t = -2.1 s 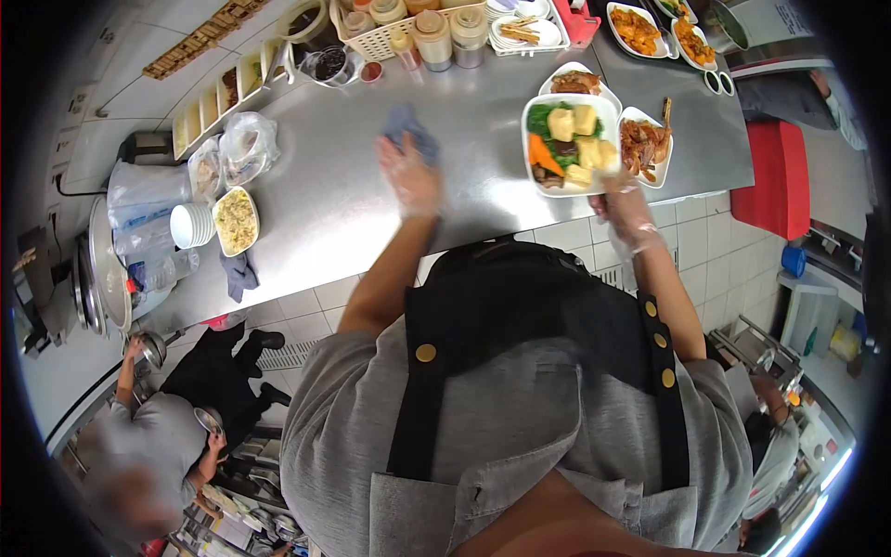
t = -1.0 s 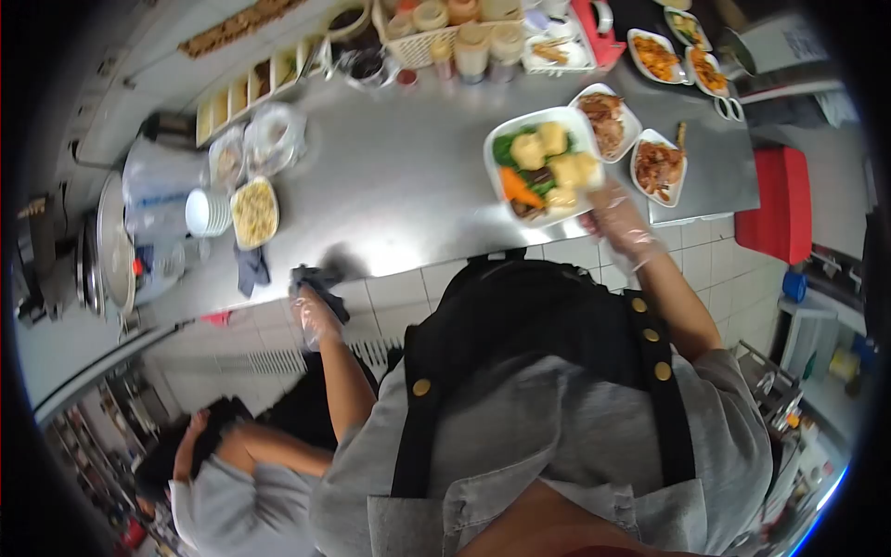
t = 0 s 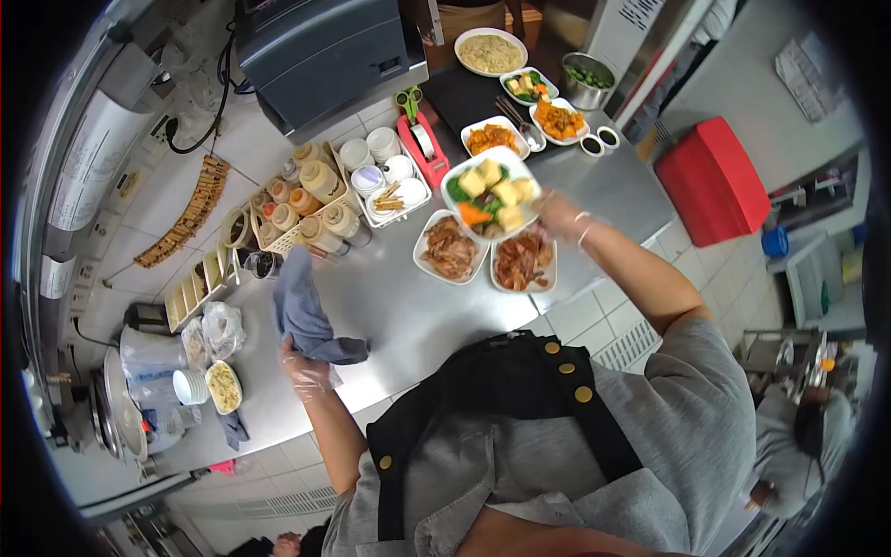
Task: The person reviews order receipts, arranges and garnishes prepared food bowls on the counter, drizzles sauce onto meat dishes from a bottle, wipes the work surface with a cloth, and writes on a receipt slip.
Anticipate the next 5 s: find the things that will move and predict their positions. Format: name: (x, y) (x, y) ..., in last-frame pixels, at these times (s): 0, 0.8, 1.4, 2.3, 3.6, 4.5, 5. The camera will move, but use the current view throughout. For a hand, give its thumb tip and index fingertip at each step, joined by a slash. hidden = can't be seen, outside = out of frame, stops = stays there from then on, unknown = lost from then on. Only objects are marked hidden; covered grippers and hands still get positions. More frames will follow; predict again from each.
white bowl of tofu and vegetables: (491, 194) (471, 88) (541, 91) (541, 91) (541, 91) hidden hidden
large blue-gray wiping cloth: (306, 309) (306, 412) (302, 377) stops
white bowl of pale roast meat: (450, 248) (450, 248) (446, 240) (427, 308) stops
white bowl of dark glazed roast meat: (523, 260) (523, 260) (523, 260) (523, 260) (510, 247) stops
squeeze bottle of reddish-brown sauce: (347, 224) (347, 224) (347, 224) (347, 224) (347, 224) (347, 224) (399, 209)
left hand: (288, 336)/(299, 321) (267, 417)/(264, 413) (408, 251)/(406, 245) (399, 327)/(385, 320) (399, 336)/(407, 346) (434, 217)/(423, 212) (429, 202)/(390, 192)
right hand: (525, 201)/(522, 211) (491, 106)/(494, 104) (553, 240)/(554, 249) (533, 290)/(534, 294) (552, 275)/(552, 268) (558, 249)/(554, 249) (619, 246)/(617, 252)

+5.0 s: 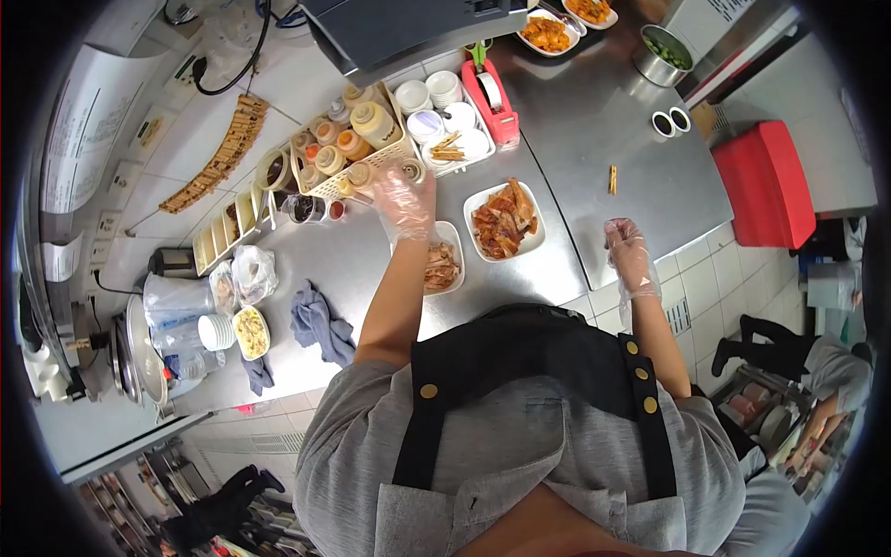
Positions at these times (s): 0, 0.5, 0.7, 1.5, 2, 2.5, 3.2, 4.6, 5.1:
squeeze bottle of reddish-brown sauce: (408, 175) (443, 182) (453, 171) (439, 198) (373, 236) (365, 253) (334, 240) (324, 231) (324, 231)
squeeze bottle of dark sauce: (365, 180) (365, 180) (365, 180) (365, 180) (365, 180) (365, 180) (365, 180) (460, 178) (435, 188)
wooden clothespin: (613, 180) (613, 180) (613, 180) (613, 180) (586, 188) (555, 199) (558, 207) stops
left hand: (428, 171)/(394, 162) (454, 193)/(472, 166) (475, 182)/(489, 171) (460, 212)/(470, 186) (396, 241)/(401, 225) (390, 264)/(394, 257) (361, 247)/(341, 226) (467, 181)/(483, 169) (448, 199)/(466, 186)
right hand: (608, 225)/(607, 230) (627, 254)/(627, 253) (627, 259)/(624, 257) (607, 214)/(613, 209) (579, 186)/(578, 184) (559, 204)/(571, 193) (579, 228)/(592, 213) (633, 257)/(644, 247) (623, 253)/(634, 242)

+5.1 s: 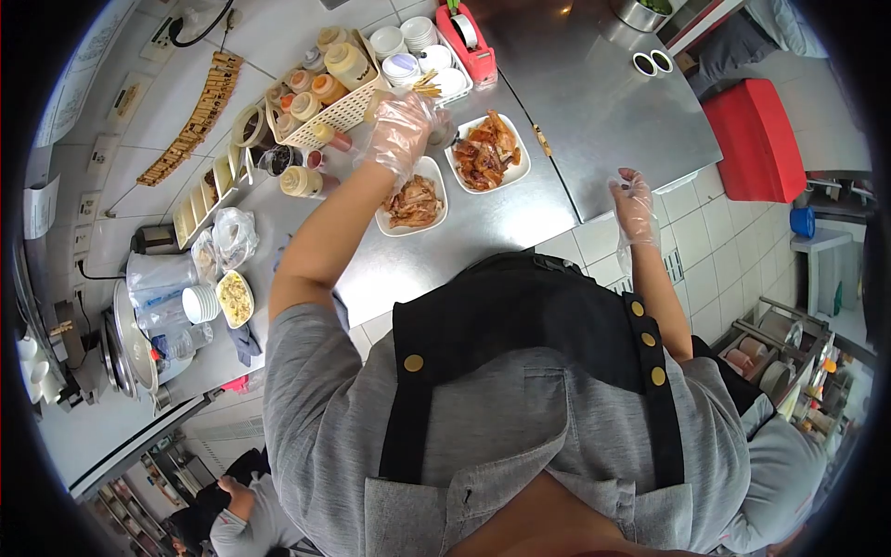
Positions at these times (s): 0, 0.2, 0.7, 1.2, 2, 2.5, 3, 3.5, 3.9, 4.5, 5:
large blue-gray wiping cloth: (284, 259) (284, 259) (284, 259) (284, 259) (284, 259) (284, 259) (284, 259) (303, 274) (316, 256) (338, 269) (451, 257)
white bowl of pale roast meat: (412, 198) (412, 198) (412, 198) (412, 198) (412, 198) (412, 198) (409, 196) (400, 214) (397, 215) (388, 216) (389, 215)
squeeze bottle of dark sauce: (412, 118) (421, 129) (356, 182) (345, 199) (327, 207) stops
wooden clothespin: (542, 139) (542, 139) (542, 139) (540, 131) (401, 133) (394, 141) stops
left hand: (426, 127)/(444, 115) (424, 134)/(437, 117) (363, 183)/(370, 166) (360, 196)/(360, 189) (348, 214)/(323, 195) (319, 226)/(296, 217) (365, 222)/(361, 225) (332, 259)/(319, 258) (362, 219)/(355, 222) (350, 284)/(345, 282) (441, 253)/(441, 245)
right hand: (612, 182)/(622, 172) (609, 179)/(619, 168) (586, 172)/(596, 160) (548, 133)/(550, 127) (404, 130)/(406, 126) (403, 145)/(403, 139) (423, 158)/(421, 157) (425, 183)/(421, 181) (420, 185)/(417, 182) (422, 201)/(421, 191) (534, 148)/(530, 158)

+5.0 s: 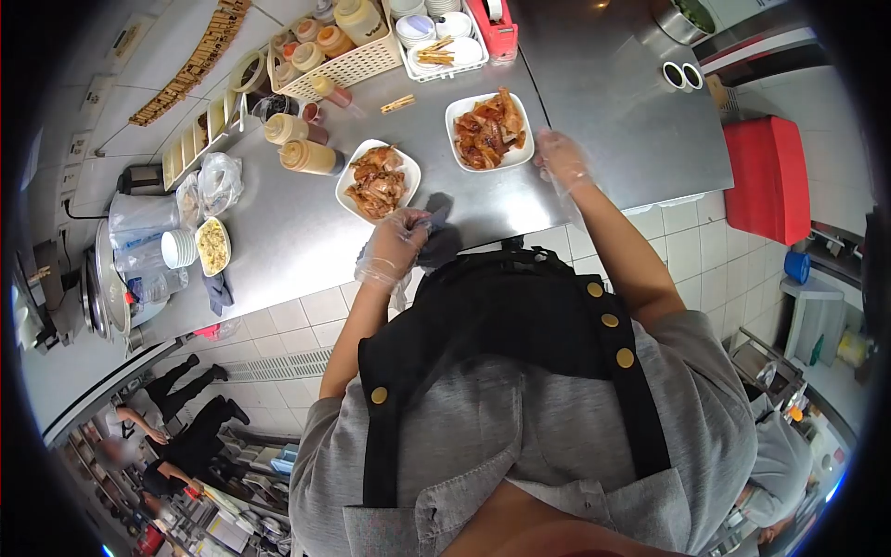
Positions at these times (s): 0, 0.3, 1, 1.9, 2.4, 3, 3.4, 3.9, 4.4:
large blue-gray wiping cloth: (434, 235) (442, 231) (469, 208) (538, 194) (298, 255) (284, 249) stops
white bowl of pale roast meat: (377, 181) (377, 181) (377, 181) (377, 181) (377, 181) (449, 167) (587, 119) (625, 94) (625, 92)
white bowl of dark glazed roast meat: (489, 131) (489, 131) (527, 130) (646, 115) (592, 37) stops
left hand: (424, 230)/(425, 221) (442, 220)/(440, 210) (471, 146)/(454, 127) (563, 223)/(571, 222) (293, 227)/(293, 229) (413, 171)/(411, 168) (489, 134)/(484, 135) (247, 51)/(250, 49) unknown
right hand: (542, 135)/(536, 145) (535, 120)/(532, 135) (558, 147)/(554, 142) (659, 146)/(654, 149) (611, 59)/(606, 63) (487, 155)/(477, 154) (616, 137)/(605, 127) (650, 114)/(646, 106) (681, 130)/(678, 132)

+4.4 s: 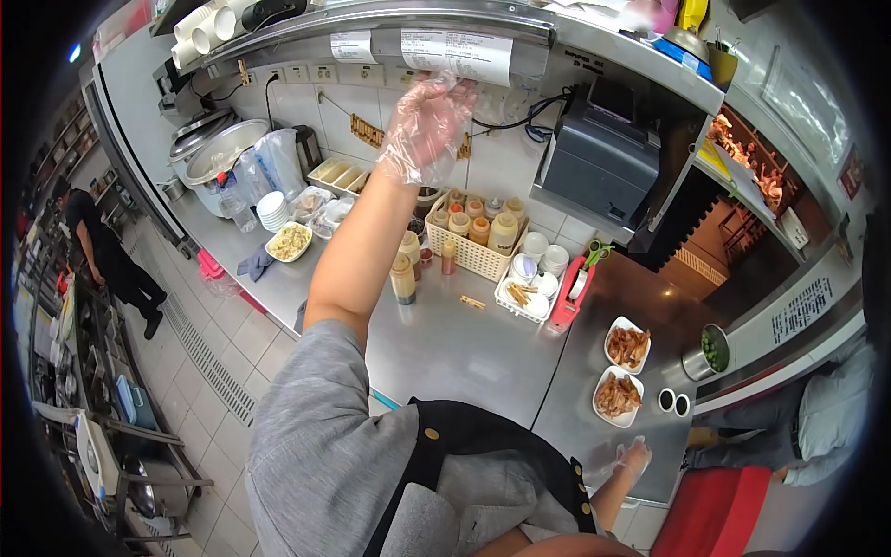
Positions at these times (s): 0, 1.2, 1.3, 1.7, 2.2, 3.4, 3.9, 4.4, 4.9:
silver-white ballpoint pen: hidden hidden hidden hidden hidden hidden (373, 243) (418, 350) (426, 361)
white printed receipt slip: (486, 58) (486, 58) (486, 58) (486, 58) (486, 58) (486, 58) (480, 136) (478, 375) (479, 377)
left hand: (446, 91)/(440, 63) (499, 205)/(500, 199) (518, 281)/(523, 281) (515, 370)/(533, 370) (520, 355)/(531, 354) (439, 370)/(447, 362) (340, 227)/(364, 236) (425, 341)/(430, 346) (447, 358)/(443, 360)
right hand: (644, 438)/(641, 441) (624, 402)/(632, 398) (578, 389)/(586, 378) (514, 381)/(516, 366) (530, 372)/(528, 371) (424, 332)/(427, 305) (505, 113)/(551, 91) (482, 380)/(485, 368) (474, 388)/(485, 371)

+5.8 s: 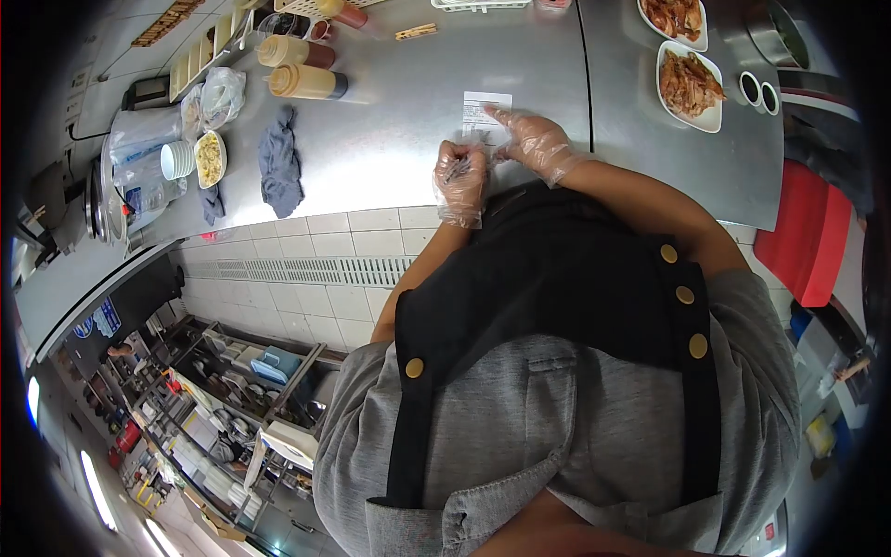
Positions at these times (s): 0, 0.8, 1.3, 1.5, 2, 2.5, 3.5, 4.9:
silver-white ballpoint pen: (458, 168) (423, 173) (457, 177) (423, 174) (401, 177) (457, 125) hidden hidden
left hand: (475, 147)/(467, 158) (443, 150)/(438, 159) (475, 154)/(467, 162) (440, 150)/(434, 161) (416, 152)/(412, 158) (475, 125)/(452, 112) (243, 185)/(261, 176) unknown
right hand: (504, 155)/(490, 108) (502, 156)/(488, 108) (503, 155)/(487, 107) (500, 156)/(486, 107) (501, 157)/(491, 99) (495, 149)/(526, 83) unknown

